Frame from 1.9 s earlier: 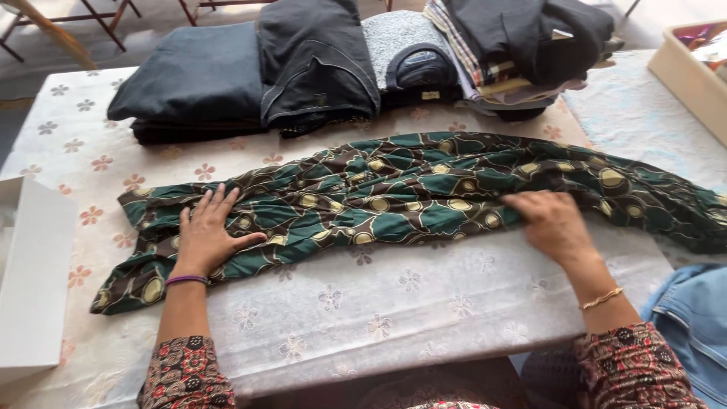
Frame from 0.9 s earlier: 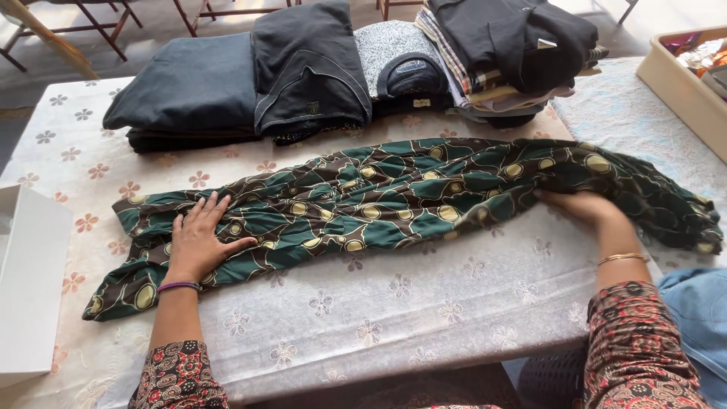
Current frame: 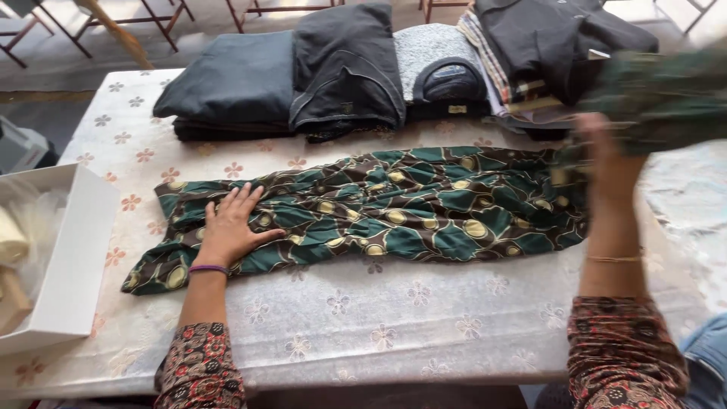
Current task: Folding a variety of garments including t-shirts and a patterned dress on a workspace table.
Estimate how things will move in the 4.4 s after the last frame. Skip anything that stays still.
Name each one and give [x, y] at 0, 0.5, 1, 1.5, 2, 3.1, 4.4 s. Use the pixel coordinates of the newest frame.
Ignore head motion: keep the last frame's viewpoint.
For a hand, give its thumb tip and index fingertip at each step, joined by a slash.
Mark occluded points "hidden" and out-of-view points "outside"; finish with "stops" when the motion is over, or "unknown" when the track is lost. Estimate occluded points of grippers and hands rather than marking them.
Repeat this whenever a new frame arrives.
green and brown patterned dress: [403, 207] [353, 213] [353, 214] [356, 213] [358, 217] [347, 217] [349, 210]
left hand: [284, 235]/[260, 185] [250, 231]/[253, 190] [301, 233]/[313, 194] [287, 213]/[283, 181] [341, 268]/[335, 216] [282, 237]/[287, 226] [257, 170]/[249, 152]
right hand: [595, 119]/[589, 115] [324, 257]/[301, 206] [325, 236]/[325, 216] [330, 237]/[318, 204] [335, 235]/[330, 204] [329, 257]/[318, 207] [334, 239]/[326, 194]

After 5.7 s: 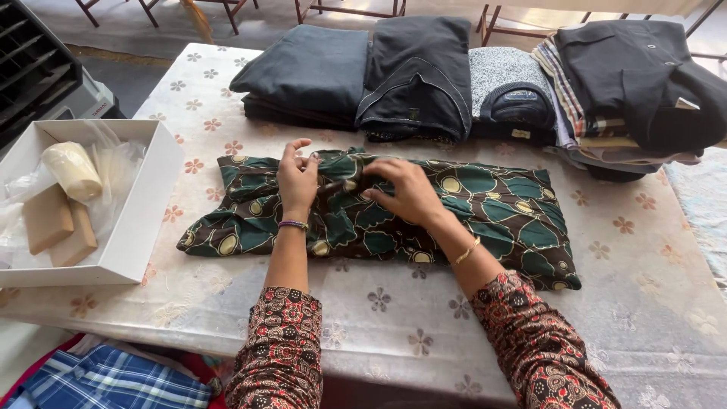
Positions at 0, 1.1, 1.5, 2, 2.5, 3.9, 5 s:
green and brown patterned dress: [381, 216] [380, 213] [378, 214] [374, 218] [380, 216] [345, 214] [343, 204]
left hand: [315, 156]/[308, 144] [358, 193]/[357, 149] [320, 165]/[301, 151] [368, 189]/[363, 169] [338, 187]/[330, 169] [399, 214]/[396, 184] [224, 218]/[214, 211]
right hand: [365, 197]/[365, 171] [372, 205]/[368, 176] [354, 230]/[341, 176] [355, 233]/[348, 190] [456, 198]/[472, 167] [277, 200]/[275, 164] [355, 244]/[356, 192]

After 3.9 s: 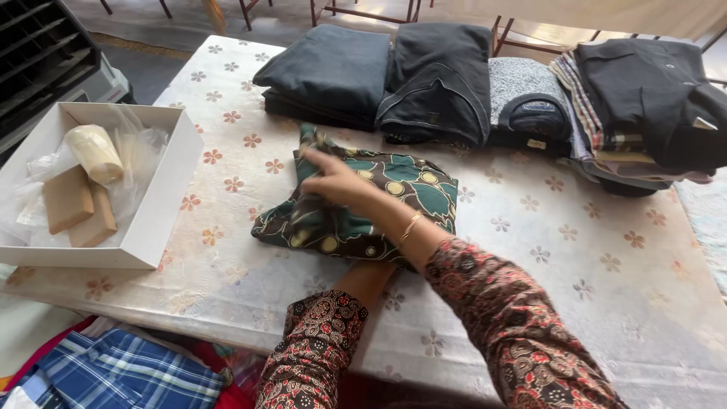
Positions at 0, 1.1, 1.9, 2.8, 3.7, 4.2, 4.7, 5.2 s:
green and brown patterned dress: [366, 207] [363, 197] [362, 196] [371, 206] [421, 203] [428, 206] [428, 208] [423, 204]
left hand: [418, 211]/[417, 180] [243, 204]/[232, 195] [325, 160]/[312, 138] [406, 230]/[416, 206] [339, 176]/[339, 146] [421, 194]/[407, 174] [412, 198]/[396, 193] [345, 147]/[335, 135]
right hand: [303, 188]/[300, 151] [376, 236]/[379, 185] [412, 191]/[435, 159] [434, 208]/[392, 151] [526, 227]/[496, 230] [457, 221]/[469, 207] [430, 222]/[438, 181] [425, 228]/[432, 187]

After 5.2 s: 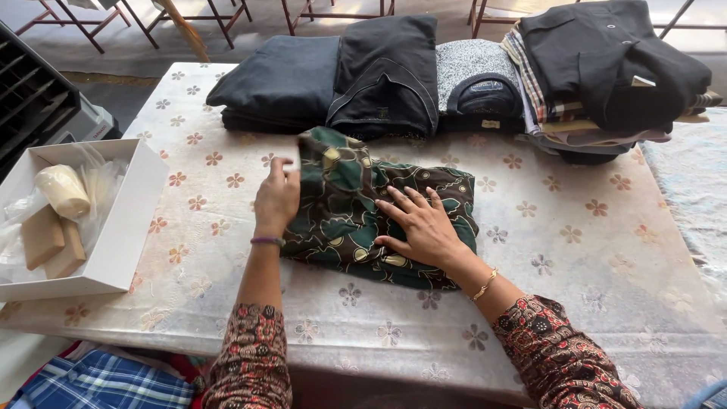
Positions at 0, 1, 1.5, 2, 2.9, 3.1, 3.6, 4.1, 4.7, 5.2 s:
green and brown patterned dress: [377, 216] [373, 221] [377, 221] [379, 221] [384, 221] [386, 223] [395, 226] [397, 224] [441, 202] [440, 204]
left hand: [294, 171]/[285, 160] [279, 169]/[284, 164] [286, 173]/[287, 167] [332, 178]/[328, 161] [330, 180]/[321, 162] [334, 182]/[321, 161] [328, 181]/[319, 162] [343, 171]/[339, 170] [369, 186]/[364, 174] [394, 177]/[378, 170]
right hand: [375, 242]/[379, 199] [374, 249]/[374, 204] [315, 228]/[319, 183] [372, 200]/[378, 172] [387, 271]/[385, 210] [358, 218]/[361, 178] [451, 182]/[461, 166] [461, 257]/[491, 223] [523, 196]/[545, 188] [473, 236]/[462, 233]

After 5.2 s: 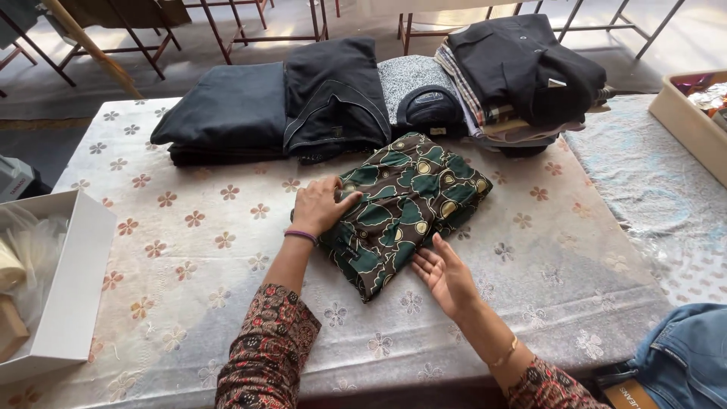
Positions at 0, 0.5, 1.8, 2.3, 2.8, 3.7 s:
green and brown patterned dress: [402, 211] [401, 210] [324, 87] [326, 95] stops
left hand: [354, 191]/[337, 186] [360, 205]/[357, 204] [296, 107]/[277, 93] [300, 102]/[269, 74] [285, 59]/[272, 31] [304, 52]/[292, 34]
right hand: [438, 238]/[426, 235] [409, 211]/[432, 194] [361, 91]/[373, 61] [354, 92]/[365, 66] [312, 60]/[318, 37] [326, 69]/[334, 34]

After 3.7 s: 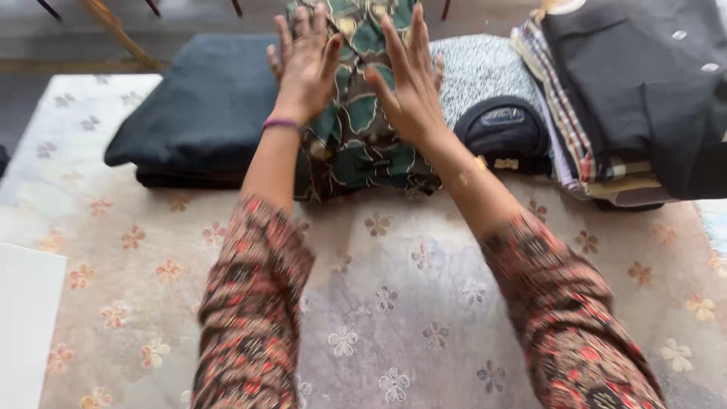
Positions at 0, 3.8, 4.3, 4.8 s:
green and brown patterned dress: [361, 100] [380, 191] stops
blue plaid shirt: hidden outside outside [640, 312]
left hand: [339, 44]/[322, 10] outside [656, 75]/[658, 43] [345, 184]/[360, 169]
right hand: [369, 77]/[386, 21] outside unknown

